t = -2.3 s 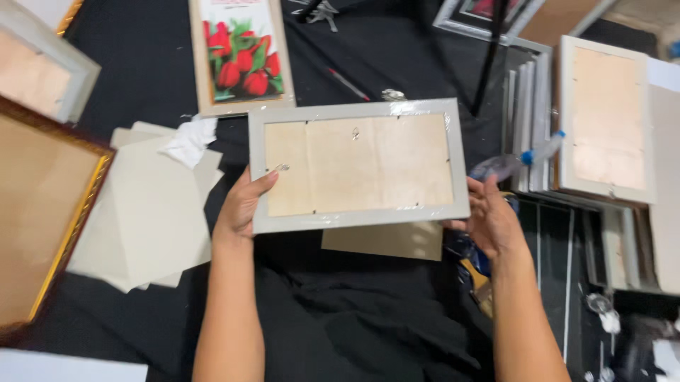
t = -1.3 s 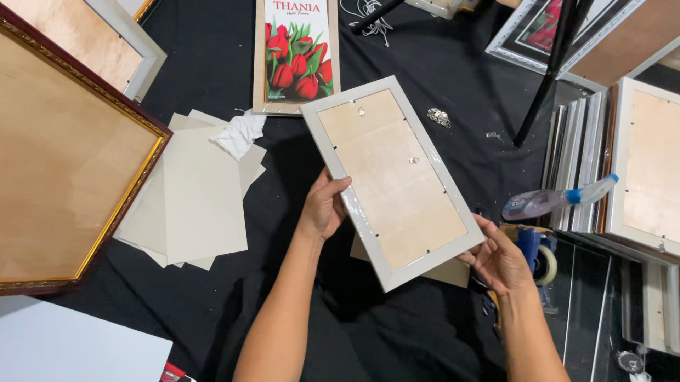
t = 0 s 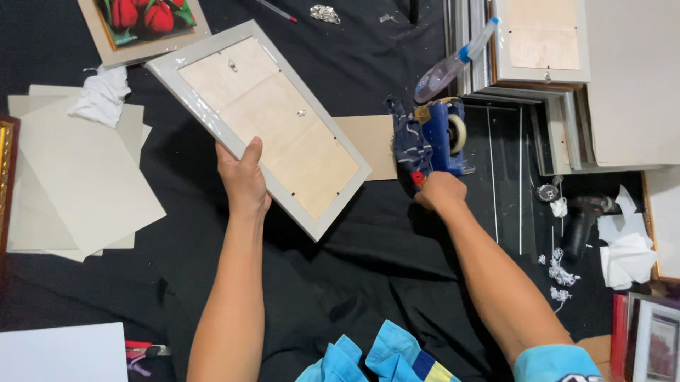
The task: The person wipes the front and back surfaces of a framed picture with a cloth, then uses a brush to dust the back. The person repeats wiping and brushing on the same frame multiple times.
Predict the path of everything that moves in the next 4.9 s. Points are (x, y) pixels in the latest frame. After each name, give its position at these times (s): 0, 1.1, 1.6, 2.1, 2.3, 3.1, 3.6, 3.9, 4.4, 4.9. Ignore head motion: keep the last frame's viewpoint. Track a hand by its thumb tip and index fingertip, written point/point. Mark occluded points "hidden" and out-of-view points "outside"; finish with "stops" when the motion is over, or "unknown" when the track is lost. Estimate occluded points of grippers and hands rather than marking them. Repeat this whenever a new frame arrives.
light grey picture frame with wooden back: (262, 127) (264, 119) (286, 125) (298, 128) (297, 125) (329, 97) (350, 119) (360, 124) (347, 155) (275, 119)
paintbrush with red-tipped wooden handle: (423, 185) (373, 115) (411, 121) (416, 132) (416, 132) (416, 132) (416, 132) (416, 132) (402, 135) (395, 138)
left hand: (264, 138)/(230, 118) (254, 127)/(226, 110) (269, 130)/(249, 109) (276, 130)/(256, 108) (280, 131)/(260, 110) (303, 152)/(290, 123) (308, 174)/(298, 134) (316, 178)/(309, 137) (308, 152)/(310, 135) (253, 132)/(234, 112)
right hand: (422, 187)/(433, 189) (383, 147)/(379, 144) (422, 125)/(421, 132) (374, 148)/(370, 160) (357, 161)/(366, 165) (368, 130)/(376, 144) (407, 107)/(401, 117) (397, 110)/(404, 126) (394, 119)/(389, 135) (391, 171)/(407, 155)

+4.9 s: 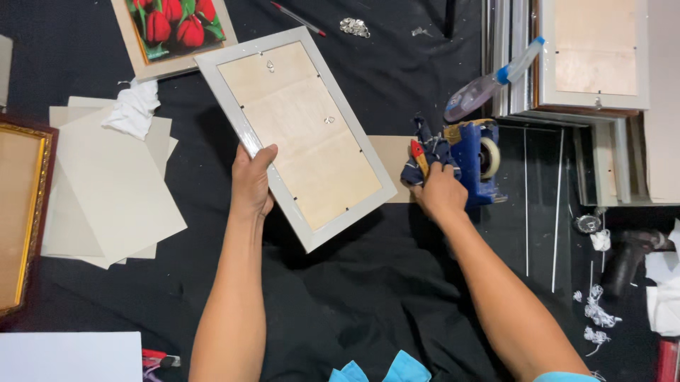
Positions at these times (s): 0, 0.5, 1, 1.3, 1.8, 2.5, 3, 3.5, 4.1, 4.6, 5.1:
light grey picture frame with wooden back: (297, 135) (290, 124) (316, 141) (361, 174) (374, 188) (308, 149) (304, 134) (307, 136) (318, 127) (335, 149) (366, 172)
paintbrush with red-tipped wooden handle: (423, 166) (475, 162) (376, 225) (432, 169) (409, 189) (432, 187) (439, 217) stops
dark blue striped cloth: (430, 154) (430, 154) (430, 154) (430, 154) (430, 154) (430, 154) (450, 166) (433, 182) (404, 178) (374, 217) (449, 153)
left hand: (275, 148)/(257, 126) (279, 141)/(255, 120) (301, 152)/(289, 132) (329, 172)/(324, 153) (347, 186)/(343, 170) (281, 160)/(273, 141) (281, 155)/(270, 135) (277, 154)/(269, 137) (318, 173)/(289, 132) (343, 187)/(317, 143) (334, 204)/(332, 159)
right hand: (416, 189)/(434, 173) (471, 135)/(478, 154) (358, 213)/(355, 205) (403, 149)/(402, 136) (383, 173)/(378, 171) (417, 191)/(419, 184) (414, 185)/(422, 159) (405, 153)/(396, 157) (405, 154)/(405, 151) (392, 202)/(382, 179) (433, 147)/(427, 128)

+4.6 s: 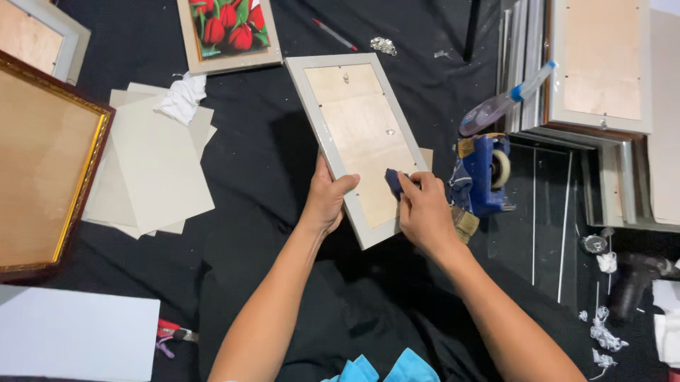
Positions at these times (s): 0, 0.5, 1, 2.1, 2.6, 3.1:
light grey picture frame with wooden back: (359, 143) (385, 166) (384, 195) (457, 126) (357, 121) (281, 97)
dark blue striped cloth: (397, 183) (471, 132) (464, 107) (504, 159) (420, 184) (362, 215)
left hand: (364, 178)/(342, 137) (354, 191)/(355, 153) (351, 212)/(363, 177) (352, 159)/(321, 147) (324, 141)/(315, 116) (253, 123)/(239, 107)
right hand: (407, 196)/(399, 174) (448, 148)/(443, 131) (436, 134)/(431, 124) (497, 136)/(499, 129) (423, 150)/(416, 158) (356, 160)/(351, 165)

